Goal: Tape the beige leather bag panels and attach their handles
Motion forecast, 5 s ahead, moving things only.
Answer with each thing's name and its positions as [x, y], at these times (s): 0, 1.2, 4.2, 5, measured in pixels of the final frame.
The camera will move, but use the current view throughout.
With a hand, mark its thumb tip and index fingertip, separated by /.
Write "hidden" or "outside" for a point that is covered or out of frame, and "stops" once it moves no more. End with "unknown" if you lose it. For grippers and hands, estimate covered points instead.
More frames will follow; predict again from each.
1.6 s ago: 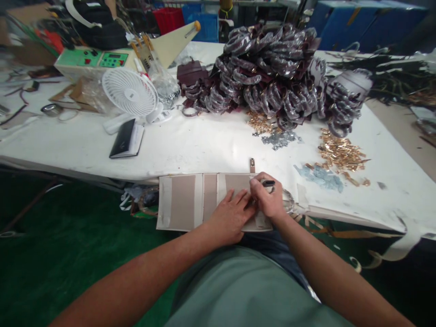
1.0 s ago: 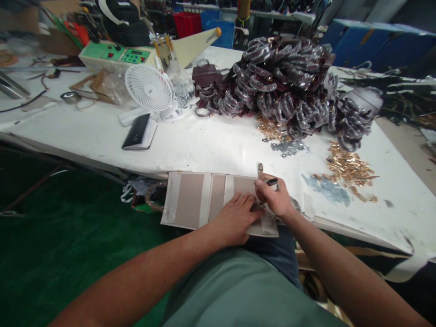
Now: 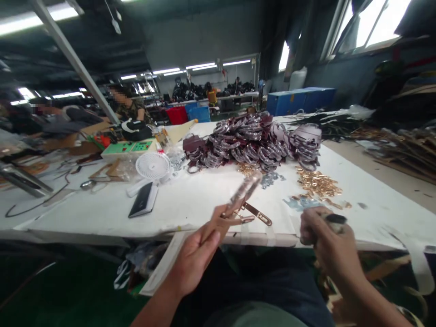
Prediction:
beige leather bag panel with handles: [201, 241] [259, 239] [288, 280] [277, 238]
metal utility knife: [330, 219] [302, 180] hidden [252, 204]
left hand: [221, 234]/[225, 218] [224, 195]/[231, 188] [227, 271]/[238, 248] [239, 242]/[243, 242]
right hand: [305, 215]/[308, 220] [279, 182]/[270, 182] unknown

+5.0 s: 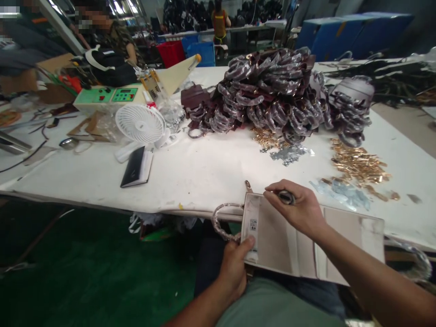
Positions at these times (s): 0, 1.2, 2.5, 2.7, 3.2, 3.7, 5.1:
metal utility knife: [283, 195] [265, 211] [282, 207] [269, 208] [262, 210] hidden [318, 186]
left hand: [256, 237]/[258, 234] [252, 221]/[254, 225] [249, 225]/[252, 229] [251, 227]/[253, 228] [251, 222]/[252, 201] [249, 214]/[248, 196] [250, 224]/[248, 199]
right hand: [268, 194]/[267, 194] [272, 194]/[275, 211] [262, 201]/[268, 214] [264, 207]/[261, 204] [266, 211]/[261, 207] [263, 212]/[258, 204] [326, 188]/[323, 188]

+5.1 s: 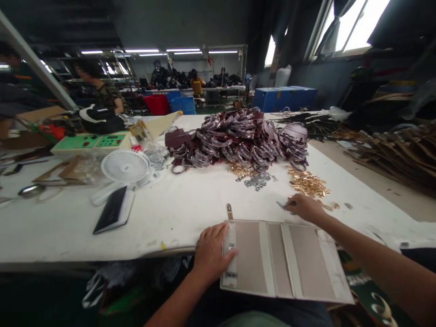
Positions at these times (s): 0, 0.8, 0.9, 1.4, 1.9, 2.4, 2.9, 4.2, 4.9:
beige leather bag panel with handles: [281, 259] [278, 269] [277, 269] [278, 266] [281, 264] [282, 259] [281, 259] hidden [279, 257]
metal utility knife: [285, 206] [234, 221] [235, 220] [238, 220] [239, 219] [244, 215] [233, 202] [229, 207] hidden
small silver backing plate: [288, 203] [229, 225] [229, 225] [231, 227] [231, 225] [233, 229] hidden hidden hidden
left hand: [233, 252]/[230, 227] [235, 254]/[228, 227] [235, 254]/[228, 227] [229, 240]/[225, 220] [231, 226]/[228, 228] stops
right hand: [290, 207]/[289, 208] [234, 228]/[237, 231] [234, 229]/[236, 231] [238, 228]/[237, 224] [235, 226]/[238, 223] [253, 189]/[257, 203] [226, 195]/[235, 211] [218, 206]/[227, 217] [224, 206]/[231, 224]

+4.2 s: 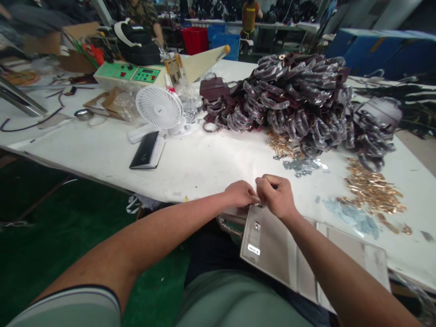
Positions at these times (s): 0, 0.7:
right hand: [256, 181]/[266, 198] [269, 186]/[271, 209]

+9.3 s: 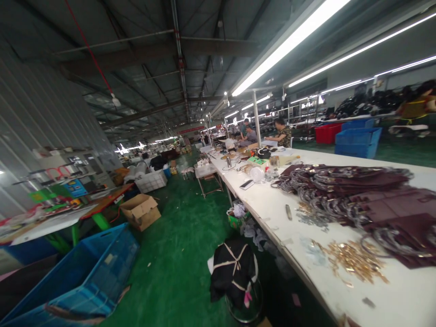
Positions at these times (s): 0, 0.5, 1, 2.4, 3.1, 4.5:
strip of beige tape: hidden [352, 319] outside outside outside hidden

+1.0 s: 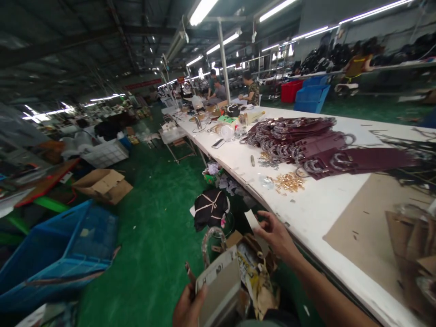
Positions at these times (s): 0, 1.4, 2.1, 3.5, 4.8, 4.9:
beige leather bag panel with handles: [219, 289] [241, 325] [231, 301] [243, 286] [238, 280] [239, 274]
strip of beige tape: [252, 221] [236, 284] [230, 274] hidden [240, 251] [242, 250]
left hand: [206, 282]/[205, 282] [217, 288]/[217, 284] [216, 289]/[219, 273] [243, 278]/[251, 272] [236, 249]/[232, 251] [234, 254]/[230, 258]
right hand: [255, 227]/[257, 213] [225, 324]/outside [245, 291]/[240, 290] [246, 273]/[249, 268] [248, 315]/[253, 322] [265, 287]/[271, 294]

